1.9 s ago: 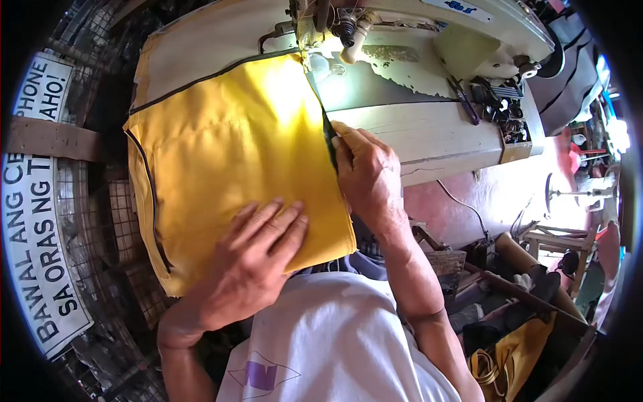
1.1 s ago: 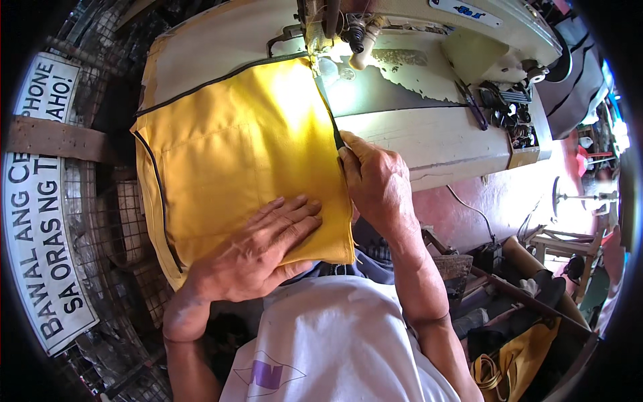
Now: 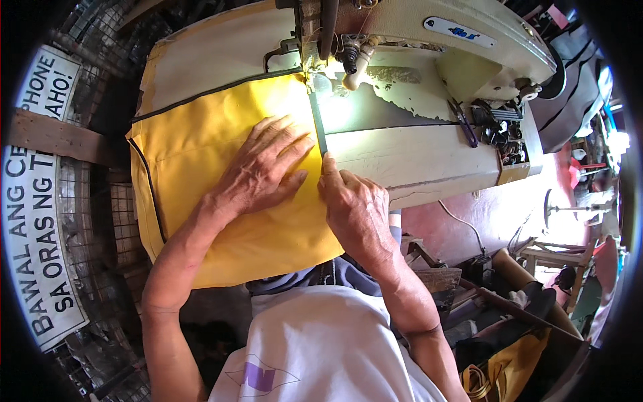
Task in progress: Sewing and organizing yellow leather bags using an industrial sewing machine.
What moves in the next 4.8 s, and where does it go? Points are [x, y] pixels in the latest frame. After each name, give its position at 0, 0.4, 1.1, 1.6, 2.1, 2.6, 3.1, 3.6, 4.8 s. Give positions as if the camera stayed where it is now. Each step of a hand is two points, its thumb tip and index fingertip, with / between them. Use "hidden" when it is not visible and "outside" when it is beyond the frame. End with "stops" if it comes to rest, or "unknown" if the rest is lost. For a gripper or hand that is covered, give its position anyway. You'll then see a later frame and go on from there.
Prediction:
yellow leather bag panel with zipper: [233, 181] [232, 176] [227, 143] [236, 130] [228, 147] [233, 146] [233, 143] [229, 136] [225, 145]
black binding tape: [323, 144] [322, 142] [313, 107] [315, 112] [327, 150] [329, 183] [329, 183] [329, 183] [320, 152]
left hand: [299, 167]/[314, 134] [299, 170]/[318, 141] [299, 124]/[310, 106] [295, 164]/[303, 133] [299, 222]/[311, 189] [296, 221]/[310, 194] [287, 213]/[309, 190] [283, 197]/[298, 171] [322, 219]/[324, 176]
right hand: [336, 193]/[333, 160] [333, 195]/[332, 158] [330, 151]/[318, 114] [315, 148]/[317, 122] [336, 176]/[338, 153] [499, 146]/[501, 140] [530, 115]/[518, 112] [532, 137]/[531, 128] [335, 200]/[331, 157]

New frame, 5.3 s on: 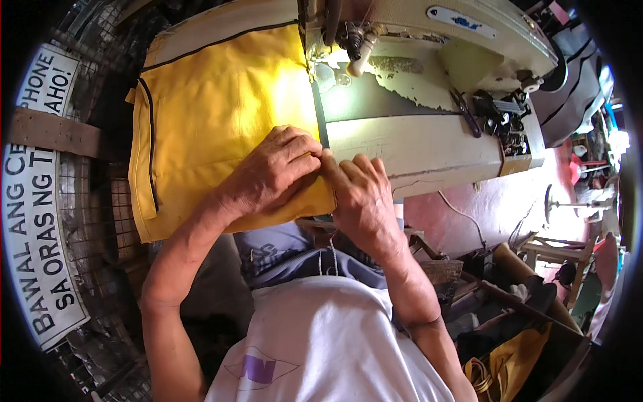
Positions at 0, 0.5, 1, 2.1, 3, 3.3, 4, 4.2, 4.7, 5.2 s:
yellow leather bag panel with zipper: [229, 131] [227, 125] [225, 90] [225, 96] [218, 86] [217, 69] [214, 56] stops
black binding tape: [323, 139] [324, 135] [316, 95] [327, 144] [326, 132] [320, 113] [320, 109] [323, 135] stops
left hand: [302, 174]/[321, 161] [309, 161]/[319, 135] [301, 109]/[308, 91] [308, 147]/[315, 131] [307, 142]/[319, 129] [294, 117]/[310, 103] [296, 90]/[305, 77] [298, 89]/[308, 76] [296, 90]/[306, 82] [252, 98]/[260, 59]
right hand: [332, 198]/[331, 152] [328, 196]/[329, 148] [328, 133]/[321, 103] [334, 170]/[336, 145] [337, 178]/[329, 145] [329, 144]/[321, 116] [328, 123]/[321, 100] [520, 90]/[518, 70] [565, 58]/[560, 51] [549, 101]/[556, 93]

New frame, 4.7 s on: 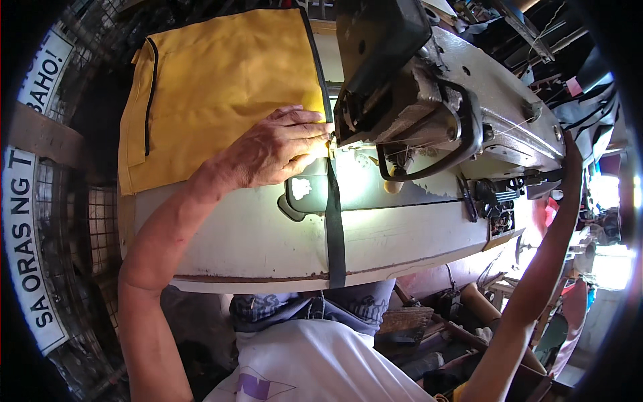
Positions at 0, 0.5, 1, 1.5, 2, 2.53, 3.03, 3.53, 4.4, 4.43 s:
yellow leather bag panel with zipper: [227, 92] [223, 96] [205, 163] [202, 191] [233, 226] [238, 232] [254, 236] [247, 231] stops
black binding tape: [334, 206] [334, 206] [342, 220] [341, 182] [348, 178] [340, 182] [338, 189] [339, 191] [335, 182] [335, 181]
left hand: [312, 155]/[325, 149] [262, 152]/[279, 109] [250, 213]/[229, 170] [265, 172]/[277, 152] [307, 222]/[303, 215] [322, 227]/[314, 215] [338, 243]/[315, 190] [311, 218]/[335, 189] [319, 188]/[336, 168] [319, 187]/[335, 168]
right hand: [569, 142]/[566, 130] [542, 180]/[550, 171] [344, 186]/[343, 171] [357, 189]/[347, 168] [355, 187]/[355, 164] [346, 197]/[353, 187] [344, 199]/[348, 175] [344, 199]/[346, 179] [338, 215]/[340, 201] [339, 216]/[339, 201]

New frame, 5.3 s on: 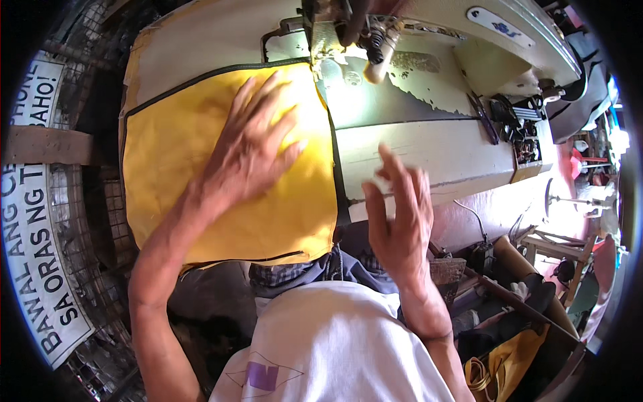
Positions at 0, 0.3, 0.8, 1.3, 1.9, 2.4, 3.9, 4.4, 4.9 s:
yellow leather bag panel with zipper: [231, 169] [231, 171] [239, 171] [237, 167] [231, 171] [229, 168] [225, 148] [213, 136] [213, 151]
black binding tape: [337, 166] [339, 164] [344, 162] [338, 152] [332, 146] [331, 142] [340, 161] [331, 146] [338, 150]
left hand: [299, 141]/[304, 111] [312, 237]/[311, 193] [297, 213]/[306, 193] [310, 223]/[318, 201] [317, 170]/[322, 136] [310, 167]/[328, 127] [316, 201]/[321, 147] [240, 186]/[250, 172] [275, 210]/[283, 172]
right hand: [361, 183]/[373, 144] [334, 188]/[352, 157] [355, 173]/[358, 153] [347, 180]/[347, 159] [349, 191]/[339, 162] [350, 203]/[342, 161] [363, 153]/[361, 127] [337, 167]/[349, 144] [347, 165]/[350, 153]

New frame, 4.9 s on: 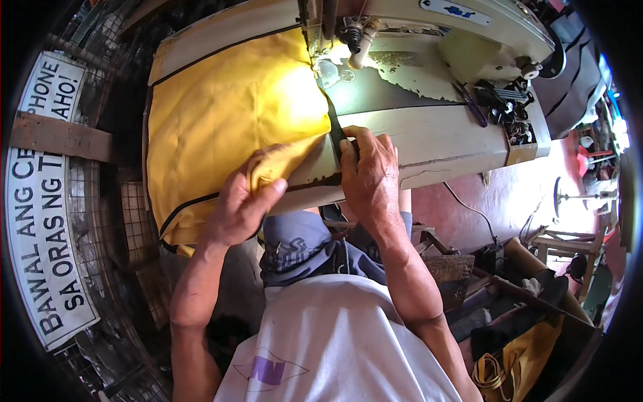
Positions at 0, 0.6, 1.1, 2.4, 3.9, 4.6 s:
yellow leather bag panel with zipper: [231, 131] [237, 135] [238, 136] [234, 117] [231, 94] [236, 92]
black binding tape: [337, 133] [335, 138] [331, 134] [325, 108] [337, 130] [330, 123]
left hand: [282, 181]/[289, 151] [317, 217]/[327, 182] [309, 152]/[315, 128] [310, 120]/[324, 97] [317, 146]/[323, 128] [317, 138]/[326, 114]
right hand: [346, 147]/[348, 137] [347, 161]/[345, 141] [342, 172]/[341, 147] [342, 158]/[334, 125] [341, 152]/[344, 131] [337, 159]/[336, 140]

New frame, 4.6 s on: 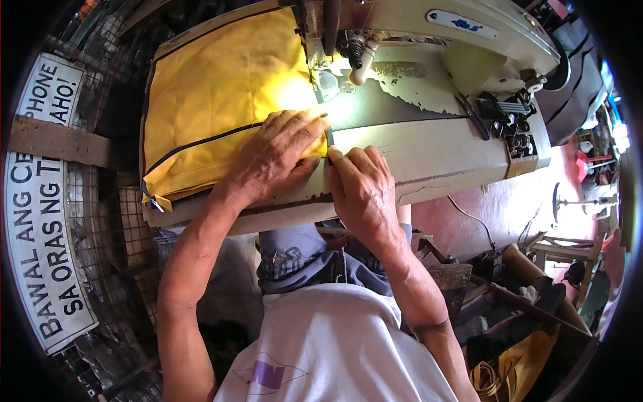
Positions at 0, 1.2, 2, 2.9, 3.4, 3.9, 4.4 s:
yellow leather bag panel with zipper: [233, 106] [225, 76] [226, 76] [226, 81] stops
black binding tape: [330, 139] [321, 101] [327, 117] [323, 121] [323, 121] [328, 126] [324, 105]
left hand: [316, 153]/[326, 128] [306, 120]/[316, 104] [311, 118]/[320, 103] [308, 118]/[323, 101] [305, 123]/[320, 107] [304, 127]/[321, 110] [294, 127]/[316, 110]
right hand: [336, 175]/[335, 155] [332, 127]/[324, 109] [338, 128]/[337, 117] [336, 141]/[331, 117] [336, 139]/[328, 122] [342, 135]/[338, 125] [334, 104]/[333, 97]

